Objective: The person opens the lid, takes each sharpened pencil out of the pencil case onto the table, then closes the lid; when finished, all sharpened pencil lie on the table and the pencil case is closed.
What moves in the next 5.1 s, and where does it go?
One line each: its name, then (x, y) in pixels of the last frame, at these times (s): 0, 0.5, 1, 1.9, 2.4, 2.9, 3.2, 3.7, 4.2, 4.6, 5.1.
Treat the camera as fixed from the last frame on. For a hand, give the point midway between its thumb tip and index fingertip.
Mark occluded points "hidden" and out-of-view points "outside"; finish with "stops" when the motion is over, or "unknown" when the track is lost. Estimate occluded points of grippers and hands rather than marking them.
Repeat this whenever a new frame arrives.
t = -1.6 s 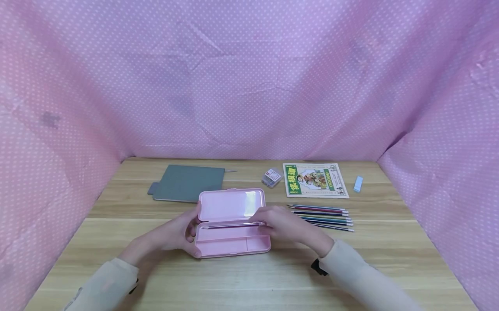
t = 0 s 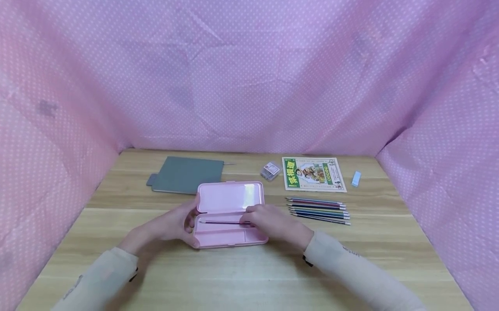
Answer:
reddish-pink pencil: (230, 223) (228, 226) (227, 219) (283, 207) (319, 218) (321, 222) stops
right hand: (242, 226) (241, 226) (242, 221) (294, 211) (333, 224) (336, 228) (336, 228) (336, 228) (336, 226) (324, 203) (282, 200)

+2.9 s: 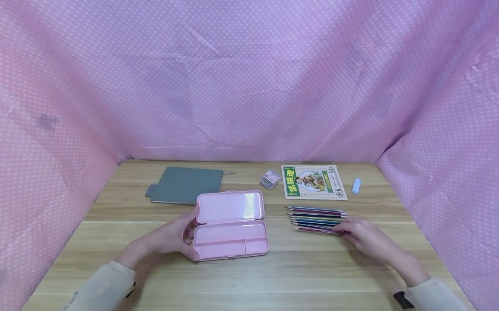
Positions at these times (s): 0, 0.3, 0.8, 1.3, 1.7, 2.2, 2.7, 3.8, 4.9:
right hand: (338, 236) (337, 236) (338, 236) (337, 234) (324, 211) (282, 208) (267, 212) (266, 211) (262, 223)

